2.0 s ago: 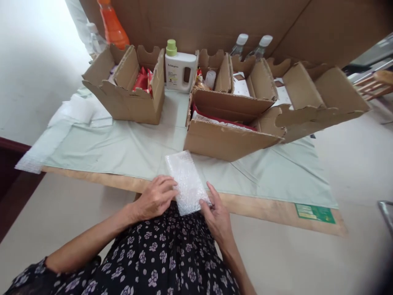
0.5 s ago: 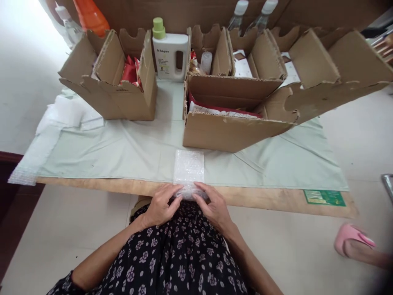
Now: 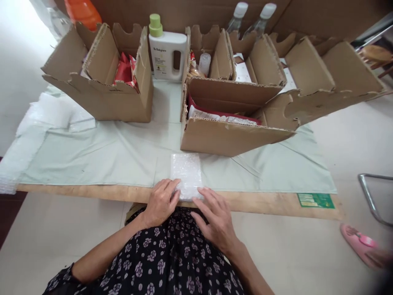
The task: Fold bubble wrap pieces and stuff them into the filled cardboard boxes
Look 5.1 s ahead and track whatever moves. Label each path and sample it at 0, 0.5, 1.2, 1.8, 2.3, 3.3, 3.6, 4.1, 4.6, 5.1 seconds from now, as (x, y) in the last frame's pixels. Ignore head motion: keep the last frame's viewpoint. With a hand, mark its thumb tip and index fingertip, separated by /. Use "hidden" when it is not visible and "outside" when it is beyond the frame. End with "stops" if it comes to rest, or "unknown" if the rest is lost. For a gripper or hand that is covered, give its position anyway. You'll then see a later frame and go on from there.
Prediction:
bubble wrap piece: (187, 176) (187, 177) (187, 172) (215, 198) (243, 96) (224, 108) (224, 108) (344, 131) (234, 143) (137, 114)
cardboard box with white and red pouch: (233, 121) (233, 121) (233, 121) (233, 121) (233, 121) (233, 121) (228, 127) outside (282, 165) (148, 124)
left hand: (177, 189)/(182, 181) (175, 197)/(183, 191) (169, 181)/(168, 170) (212, 199)/(214, 193) (238, 132)/(220, 126) (199, 132)/(199, 90) unknown
right hand: (196, 207)/(192, 197) (194, 191)/(184, 190) (195, 178)/(188, 171) (218, 197)/(206, 191) (265, 95)/(254, 95) (331, 94)/(300, 93) (254, 152)/(258, 138) unknown

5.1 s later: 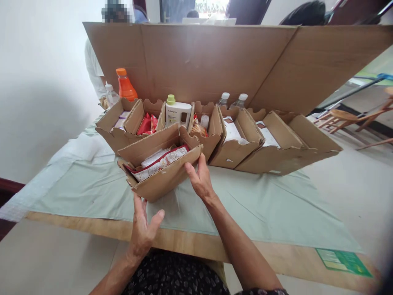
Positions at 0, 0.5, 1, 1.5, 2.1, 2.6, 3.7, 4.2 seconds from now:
bubble wrap piece: (155, 157) (150, 156) (157, 157) (157, 157) (172, 129) stops
cardboard box with white and red pouch: (161, 164) (154, 158) (163, 155) (164, 154) (176, 132) stops
cardboard box with red snack bags: (146, 120) (146, 120) (146, 120) (146, 120) (146, 120) (146, 120) (192, 203) (225, 167)
left hand: (161, 206)/(139, 181) (171, 210)/(145, 186) (178, 216)/(156, 191) (181, 213)/(163, 188) (175, 174)/(163, 155) (175, 177)/(171, 158) (156, 220)/(156, 206) (147, 172)/(146, 159)
right hand: (185, 162)/(192, 148) (178, 144)/(187, 131) (198, 145)/(197, 134) (207, 144)/(202, 142) (196, 171)/(192, 162) (183, 159)/(178, 151) (216, 229)/(217, 216) (233, 209)/(241, 197)

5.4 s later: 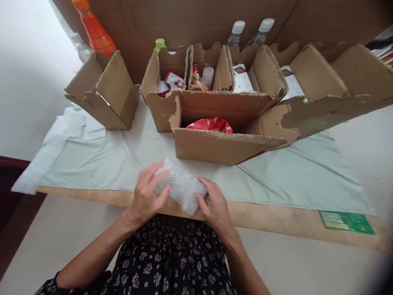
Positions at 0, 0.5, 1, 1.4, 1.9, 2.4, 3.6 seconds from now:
bubble wrap piece: (181, 186) (197, 185) (194, 177) (191, 180) (191, 183) (170, 184) (167, 180)
left hand: (167, 186)/(170, 173) (163, 175)/(160, 166) (172, 181)/(176, 173) (171, 181)/(175, 174) (162, 177)/(160, 176) (155, 158)/(155, 149) (162, 202)/(165, 194)
right hand: (198, 192)/(195, 178) (244, 183)/(237, 187) (186, 194)/(178, 187) (209, 202)/(203, 192) (222, 184)/(221, 179) (192, 205)/(186, 187) (179, 197)/(171, 194)

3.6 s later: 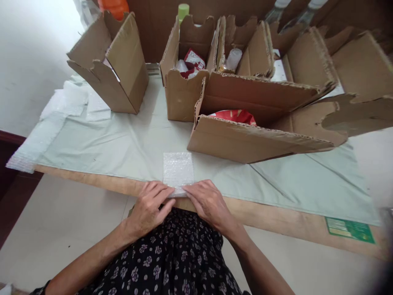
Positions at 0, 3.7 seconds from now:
cardboard box with red snack bags: (258, 121) (278, 141)
bubble wrap piece: (178, 174) (295, 148)
left hand: (172, 196)/(176, 188) (204, 187)/(195, 148)
right hand: (190, 192)/(181, 189) (270, 204)/(300, 179)

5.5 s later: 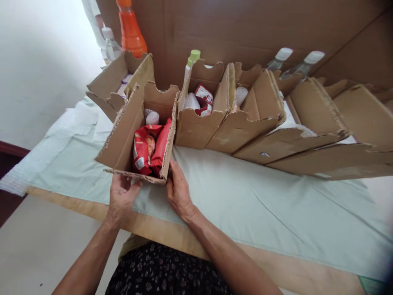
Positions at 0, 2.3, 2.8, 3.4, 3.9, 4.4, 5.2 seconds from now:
cardboard box with red snack bags: (144, 135) (157, 103) stops
bubble wrap piece: (152, 118) (161, 86) stops
cardboard box with purple and white packs: (120, 84) (277, 167) (253, 162) stops
long bubble wrap sheet: hidden (94, 126) (104, 120) (176, 260) outside (232, 226) (232, 226)
left hand: (144, 178)/(132, 162) (197, 187)/(197, 171) (101, 122)/(103, 127) (165, 241)/(167, 257) (190, 246)/(185, 248) (187, 188)/(186, 168) (195, 188)/(191, 161)
right hand: (169, 179)/(169, 157) (373, 217)/(311, 182) (286, 197)/(275, 192) (200, 243)/(194, 233) outside/(331, 294) (278, 235)/(301, 225) (277, 211)/(286, 193)

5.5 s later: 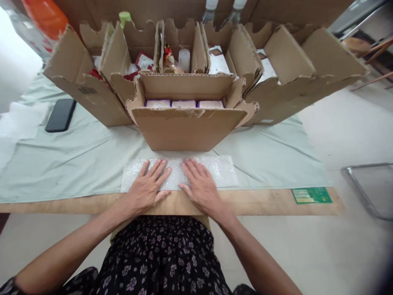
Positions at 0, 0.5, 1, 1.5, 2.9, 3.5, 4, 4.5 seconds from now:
long bubble wrap sheet: (178, 173) (178, 173) (178, 176) (146, 171) (168, 175) (174, 175) (167, 197) (210, 37)
left hand: (167, 188)/(170, 168) (160, 192)/(165, 173) (139, 175)/(138, 161) (156, 177)/(163, 165) (149, 177)/(154, 171) (169, 188)/(171, 169) (150, 193)/(149, 191) (124, 47)/(128, 57)
right hand: (183, 181)/(183, 164) (189, 185)/(188, 169) (225, 173)/(227, 174) (175, 191)/(178, 169) (190, 168)/(194, 168) (195, 172)/(201, 166) (193, 191)/(199, 189) (282, 53)/outside

